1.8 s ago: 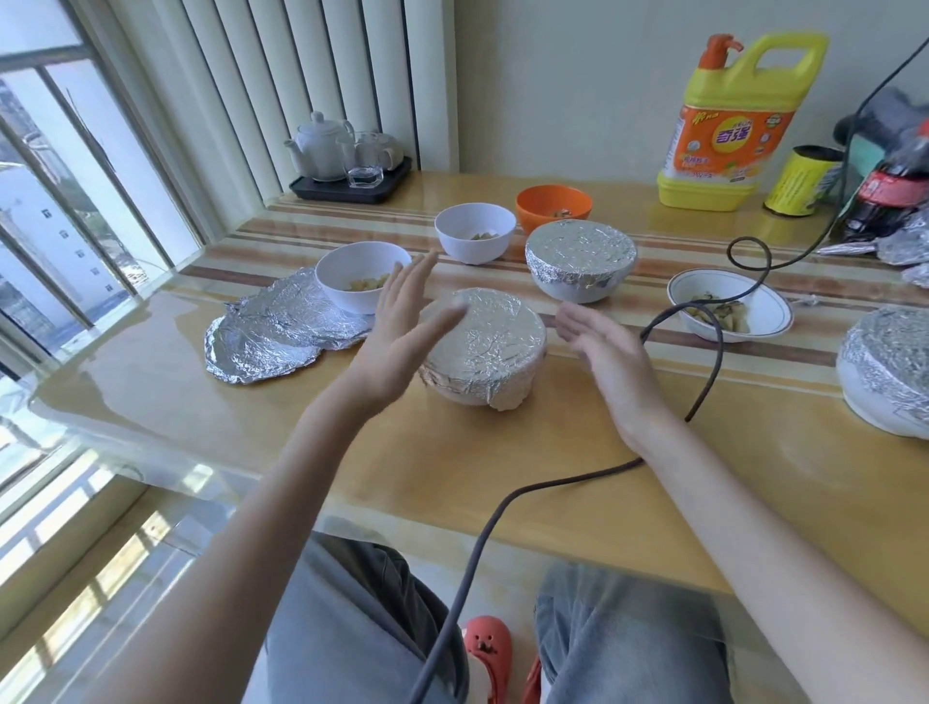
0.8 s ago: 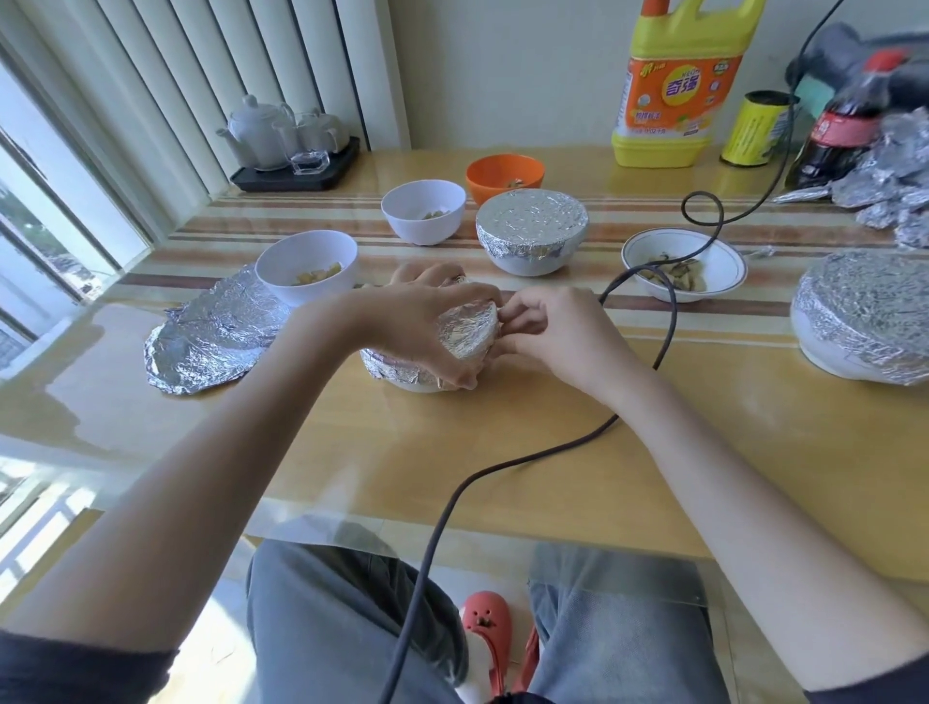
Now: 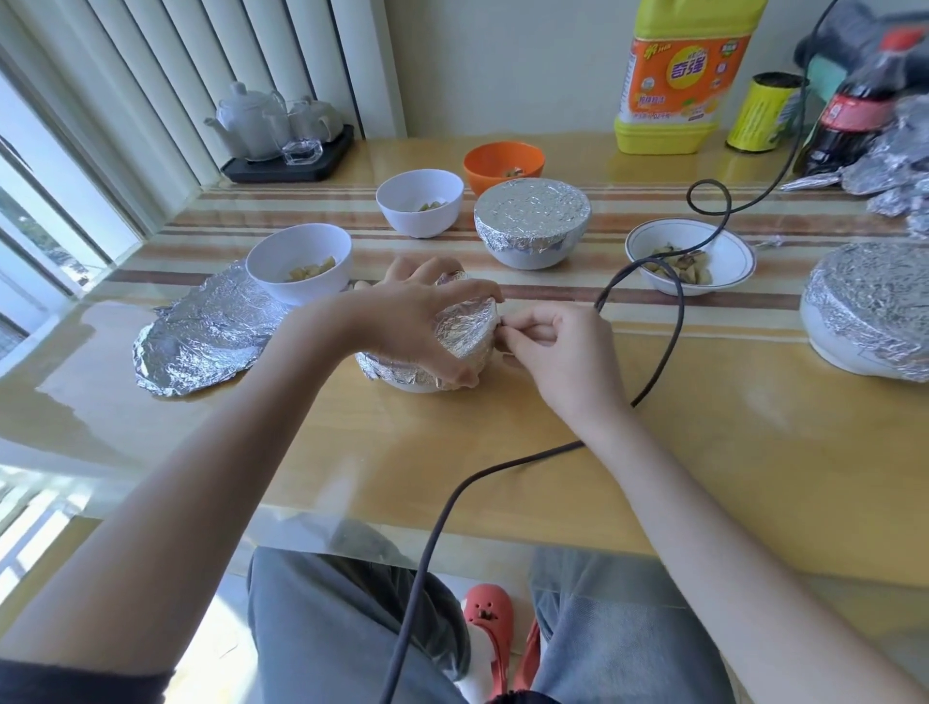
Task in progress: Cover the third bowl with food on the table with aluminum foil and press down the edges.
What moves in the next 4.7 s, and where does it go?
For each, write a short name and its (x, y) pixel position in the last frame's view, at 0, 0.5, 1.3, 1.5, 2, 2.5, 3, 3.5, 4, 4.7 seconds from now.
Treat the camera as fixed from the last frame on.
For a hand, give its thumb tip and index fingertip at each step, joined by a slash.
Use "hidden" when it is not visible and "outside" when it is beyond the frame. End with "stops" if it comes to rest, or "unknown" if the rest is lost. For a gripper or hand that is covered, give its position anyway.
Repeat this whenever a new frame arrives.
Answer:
white bowl covered with aluminum foil: (428, 335) (425, 334) (424, 336) (426, 336) (424, 335) (410, 337) stops
left hand: (476, 385)/(502, 290) (474, 379)/(502, 290) (476, 382)/(499, 289) (474, 382)/(499, 287) (472, 380)/(498, 286) (507, 366)/(463, 253) (496, 383)/(491, 270) (455, 406)/(490, 285) (429, 396)/(484, 297) (433, 393)/(486, 296)
right hand: (502, 333)/(492, 332) (476, 371)/(491, 331) (496, 342)/(507, 328) (492, 344)/(503, 333) (491, 334)/(505, 327) (480, 362)/(476, 309) (474, 376)/(479, 322) (451, 382)/(476, 331) (462, 364)/(477, 342) (473, 333)/(512, 316)

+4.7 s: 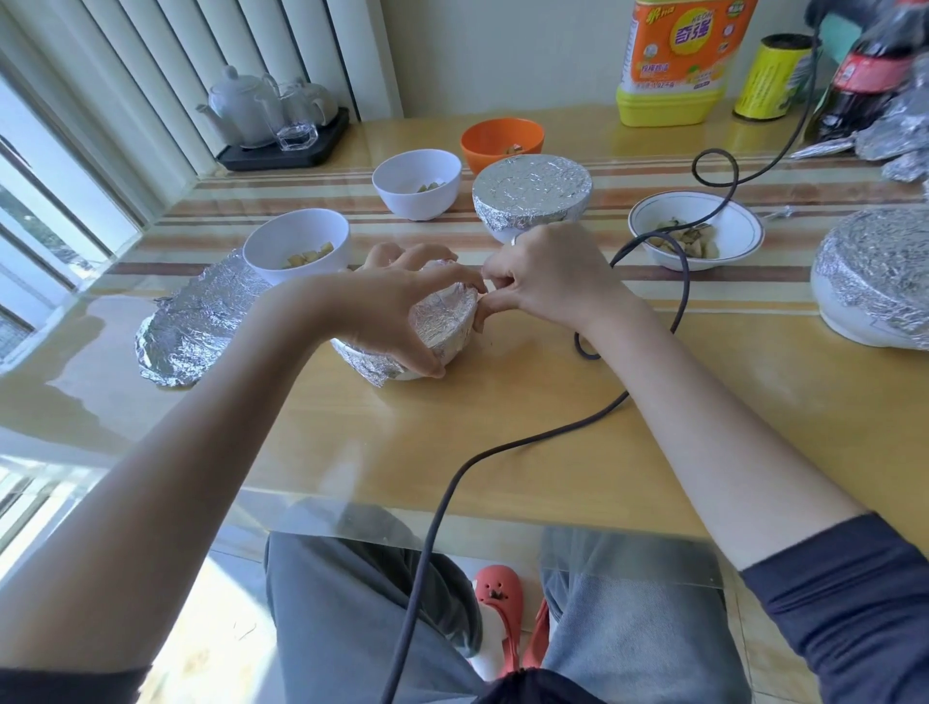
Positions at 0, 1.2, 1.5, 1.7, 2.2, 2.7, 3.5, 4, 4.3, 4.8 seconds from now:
white bowl covered with aluminum foil: (406, 324) (394, 324) stops
left hand: (435, 376)/(486, 276) (459, 359)/(490, 278) (462, 352)/(469, 272) (445, 379)/(470, 265) (442, 381)/(467, 270) (457, 372)/(458, 267) (450, 395)/(475, 261) (492, 362)/(443, 244) (418, 418)/(475, 256) (417, 410)/(474, 255)
right hand: (474, 314)/(513, 296) (458, 342)/(466, 322) (447, 357)/(455, 324) (449, 340)/(462, 328) (462, 330)/(470, 321) (458, 301)/(465, 307) (457, 332)/(463, 317) (476, 352)/(485, 340) (444, 367)/(471, 307) (465, 339)/(477, 331)

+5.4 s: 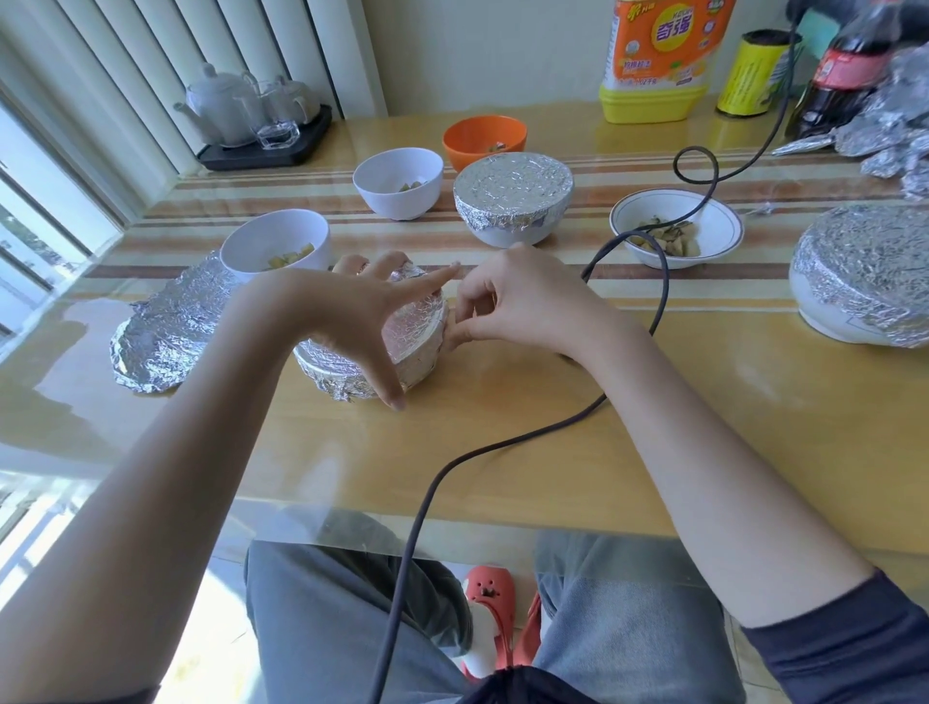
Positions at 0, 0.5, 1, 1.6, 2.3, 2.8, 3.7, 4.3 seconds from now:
white bowl covered with aluminum foil: (370, 331) (368, 337) (364, 335) (365, 338) (363, 336) (358, 338) (353, 340) (350, 348)
left hand: (398, 413)/(460, 260) (430, 397)/(432, 249) (397, 418)/(441, 261) (393, 414)/(436, 264) (394, 416)/(439, 263) (417, 409)/(423, 258) (422, 395)/(448, 303) (377, 438)/(435, 277)
right hand: (440, 342)/(463, 331) (438, 367)/(453, 328) (434, 334)/(447, 311) (444, 322)/(466, 318) (434, 335)/(454, 308) (440, 369)/(453, 330) (428, 348)/(440, 346) (409, 402)/(415, 294)

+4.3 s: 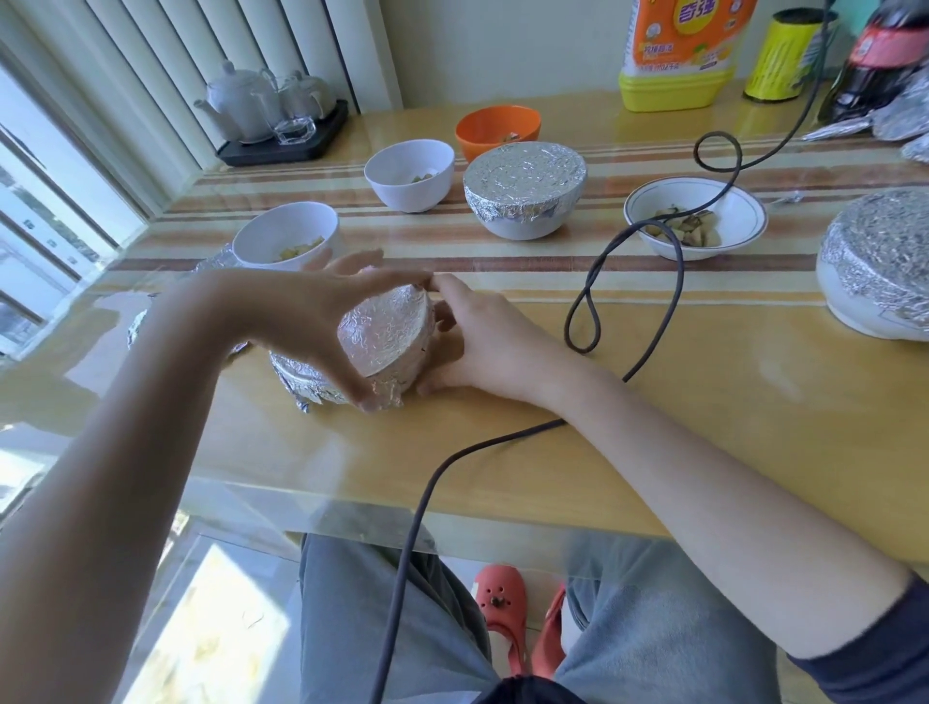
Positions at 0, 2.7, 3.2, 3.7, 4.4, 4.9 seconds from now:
left hand: (376, 429)/(439, 267) (417, 387)/(454, 288) (427, 394)/(464, 285) (390, 427)/(452, 295) (429, 370)/(424, 274) (403, 407)/(443, 273)
right hand: (413, 394)/(421, 286) (433, 341)/(433, 337) (440, 331)/(438, 331) (441, 344)/(428, 300) (420, 406)/(433, 311) (410, 375)/(418, 345)

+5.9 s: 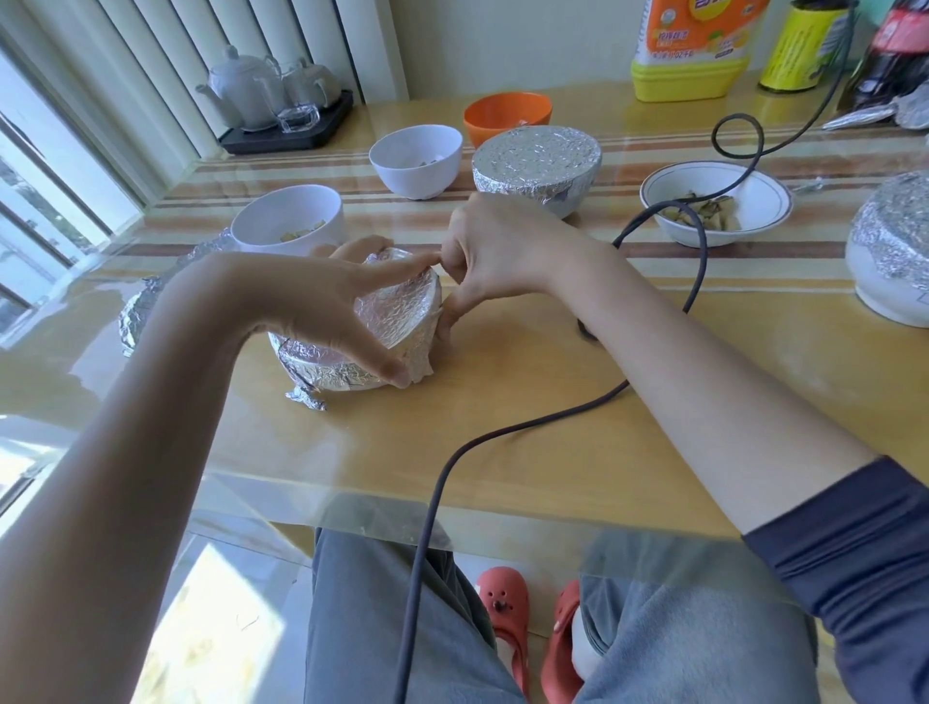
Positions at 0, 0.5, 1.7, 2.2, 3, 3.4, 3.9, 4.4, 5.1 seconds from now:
right hand: (431, 330)/(481, 291) (427, 317)/(466, 286) (430, 311)/(475, 285) (445, 305)/(468, 293) (475, 352)/(411, 302) (421, 370)/(435, 307) (428, 333)/(438, 299) (420, 330)/(452, 288) (450, 396)/(428, 306)

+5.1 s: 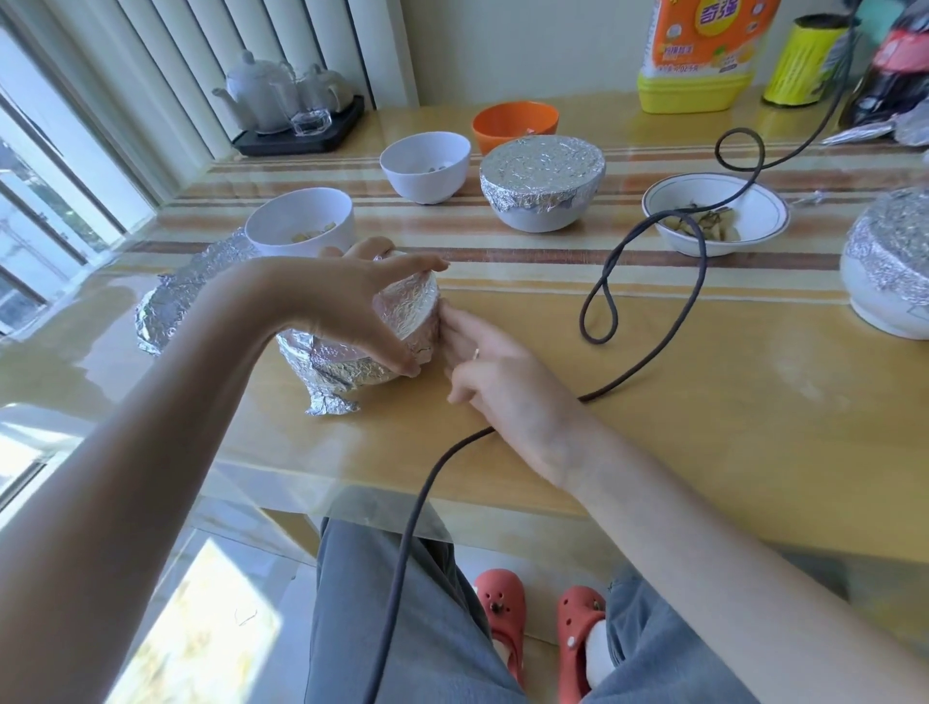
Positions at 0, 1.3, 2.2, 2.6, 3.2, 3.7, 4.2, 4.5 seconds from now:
left hand: (421, 381)/(453, 256) (430, 399)/(440, 254) (412, 405)/(455, 251) unknown
right hand: (454, 394)/(435, 307) (436, 346)/(461, 295) (424, 344)/(447, 329) (430, 338)/(460, 328) (427, 314)/(460, 310) (422, 338)/(447, 327) (433, 335)/(458, 322) (433, 321)/(442, 322)

